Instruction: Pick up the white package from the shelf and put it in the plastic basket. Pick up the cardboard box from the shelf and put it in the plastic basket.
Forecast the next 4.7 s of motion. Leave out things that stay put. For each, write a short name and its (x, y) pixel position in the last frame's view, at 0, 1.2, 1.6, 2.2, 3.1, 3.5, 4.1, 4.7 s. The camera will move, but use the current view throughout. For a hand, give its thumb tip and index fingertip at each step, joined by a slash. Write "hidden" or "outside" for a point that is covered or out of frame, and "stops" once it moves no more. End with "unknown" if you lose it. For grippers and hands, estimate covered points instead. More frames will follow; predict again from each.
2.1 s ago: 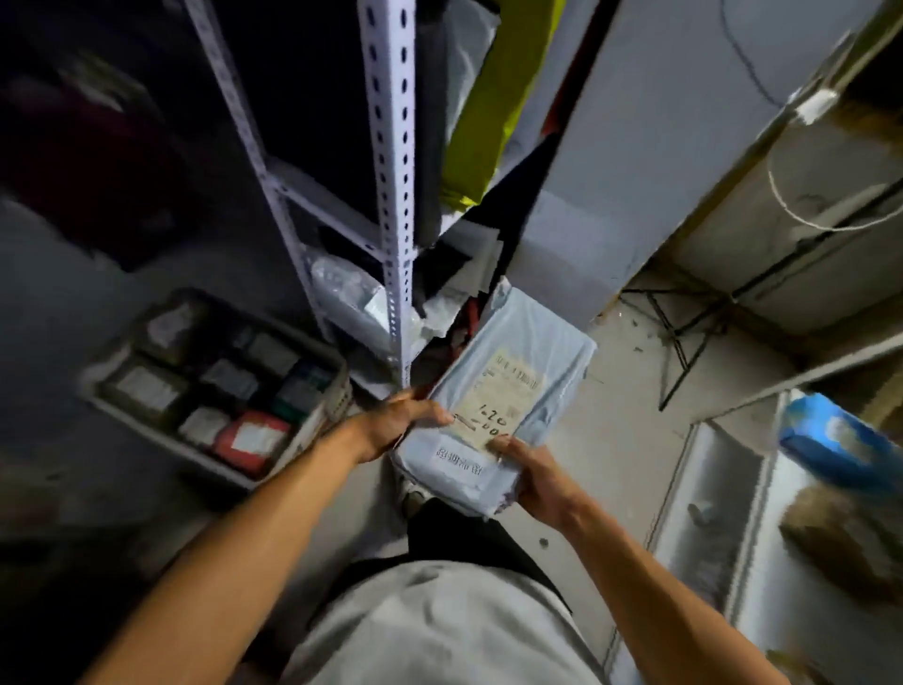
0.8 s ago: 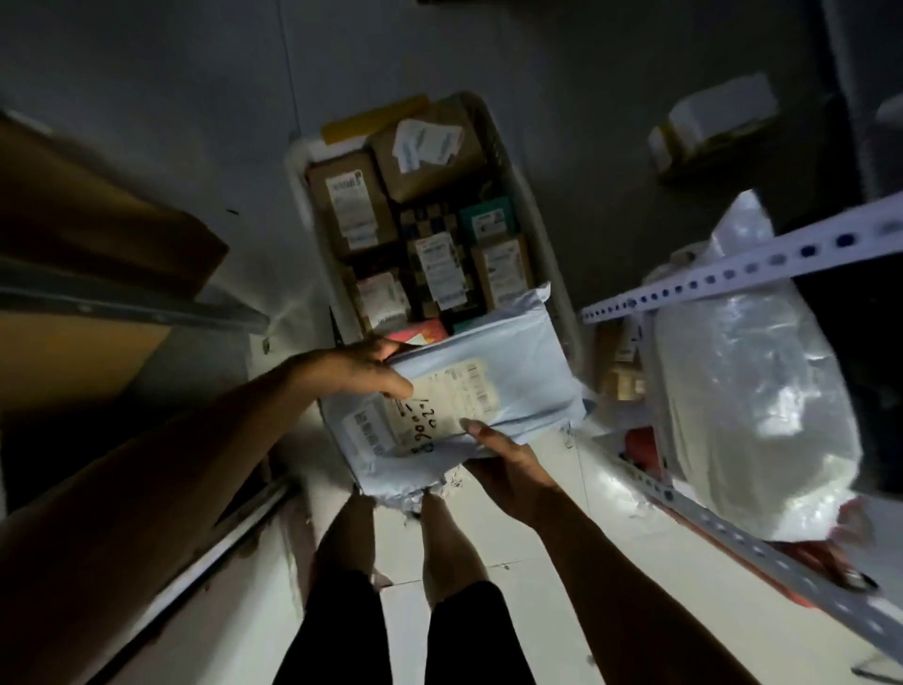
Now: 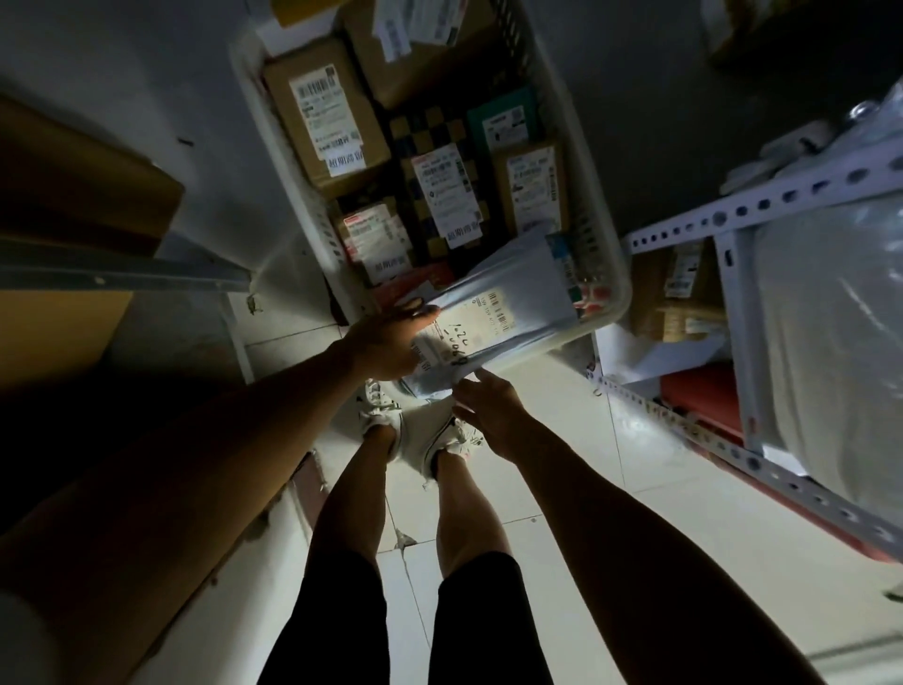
left hand: (407, 351)/(434, 301) outside outside outside outside outside outside outside
right hand: (450, 391)/(451, 375) outside outside outside outside outside outside outside

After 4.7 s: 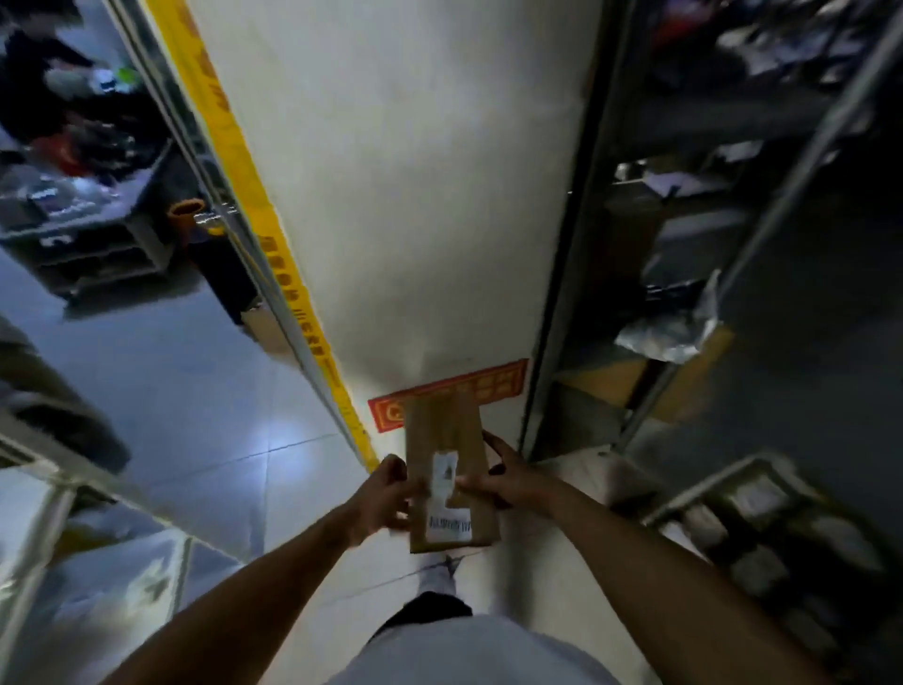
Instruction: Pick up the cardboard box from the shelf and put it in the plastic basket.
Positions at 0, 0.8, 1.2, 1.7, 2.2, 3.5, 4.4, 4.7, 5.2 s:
oblong taped cardboard box with torn label: (447, 470) (630, 500) (706, 521) (790, 490) (750, 501) (715, 514) (712, 503) (712, 503) hidden
left hand: (432, 486)/(415, 478) (603, 487)/(617, 463) (694, 507)/(698, 487) (772, 479)/(778, 459) (733, 494)/(749, 479) (699, 502)/(704, 496) (652, 427)/(659, 427) (537, 423)/(546, 418) (258, 589)/(268, 557)
right hand: (455, 480)/(473, 430) (622, 513)/(671, 527) (702, 536)/(739, 553) (785, 489)/(804, 520) (735, 510)/(764, 532) (704, 535)/(734, 543) (738, 479)/(728, 476) (623, 450)/(606, 437) (355, 500)/(337, 494)

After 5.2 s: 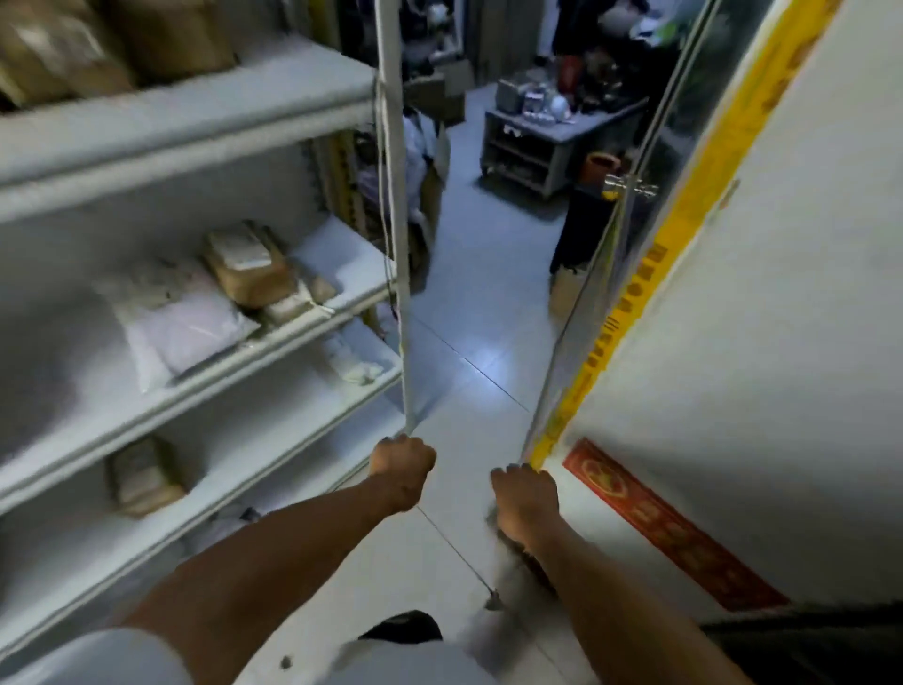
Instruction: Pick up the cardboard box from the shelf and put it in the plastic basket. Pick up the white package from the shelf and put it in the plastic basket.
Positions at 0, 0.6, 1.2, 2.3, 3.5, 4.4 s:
white padded mailer with handwriting: (175, 318) (175, 318) (180, 301) (281, 412) (531, 680) outside
left hand: (404, 469)/(427, 457) (194, 434)/(200, 410) (152, 326)/(142, 362) (287, 432)/(289, 428) (455, 600)/(453, 592) outside
right hand: (505, 503)/(500, 480) (256, 387)/(240, 369) (210, 337)/(235, 304) (304, 406)/(333, 416) outside outside

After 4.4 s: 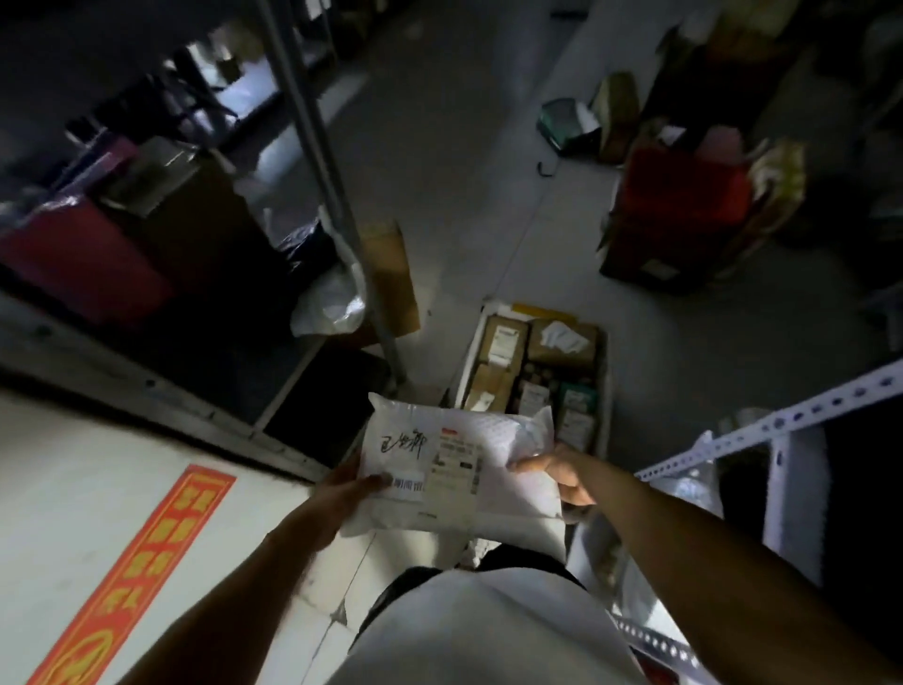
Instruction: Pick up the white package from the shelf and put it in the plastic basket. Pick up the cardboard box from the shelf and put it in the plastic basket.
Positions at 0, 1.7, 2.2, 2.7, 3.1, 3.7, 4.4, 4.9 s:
white padded mailer with handwriting: (459, 473) (524, 332) stops
left hand: (391, 483)/(391, 464) (488, 326)/(487, 316) (475, 288)/(480, 285) (353, 361)/(359, 354) (123, 610)/(146, 557) outside unknown
right hand: (501, 472)/(514, 464) (544, 335)/(562, 323) (537, 319)/(532, 316) (413, 342)/(402, 337) (204, 520)/(191, 519) outside outside unknown

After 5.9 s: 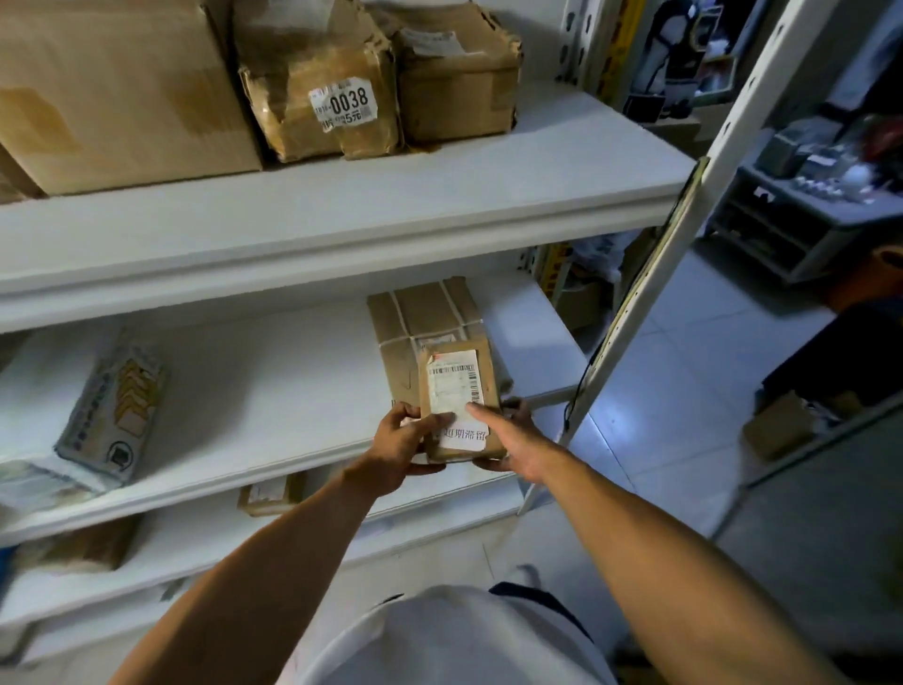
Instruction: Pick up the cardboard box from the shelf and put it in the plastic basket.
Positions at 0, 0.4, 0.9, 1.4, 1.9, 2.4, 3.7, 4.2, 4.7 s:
small cardboard box with large white label: (459, 398) (518, 539) outside outside hidden hidden hidden hidden hidden
left hand: (452, 422)/(426, 418) (501, 578)/(492, 523) outside outside unknown
right hand: (462, 410)/(491, 408) (513, 574)/(520, 564) outside outside unknown

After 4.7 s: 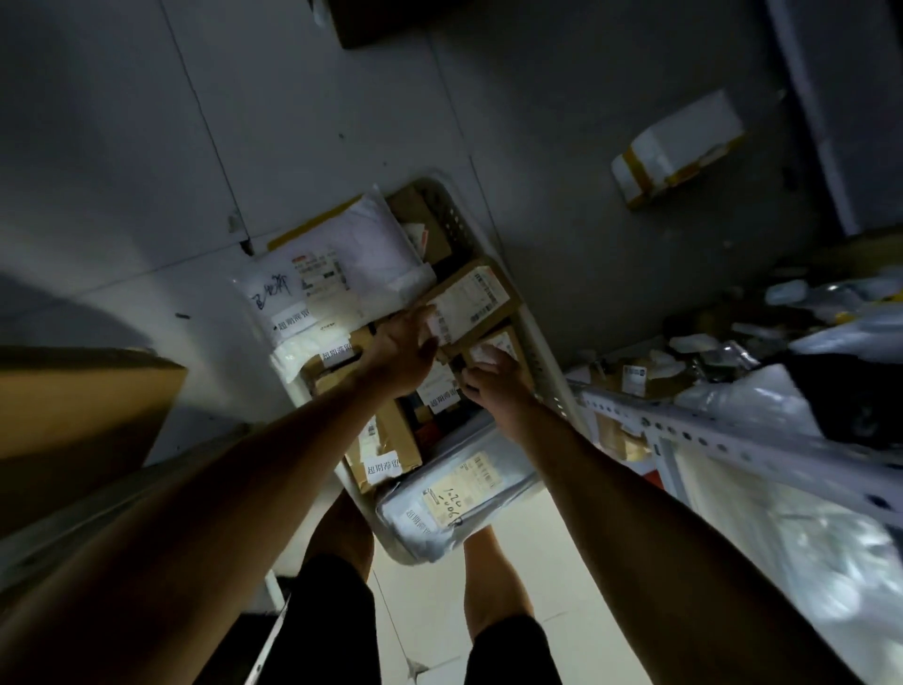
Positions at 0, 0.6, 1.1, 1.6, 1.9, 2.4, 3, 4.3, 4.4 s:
left hand: (435, 336)/(434, 303) (576, 632)/(582, 565) outside outside outside outside outside outside outside
right hand: (463, 372)/(467, 350) outside/(712, 641) outside outside outside outside outside outside outside

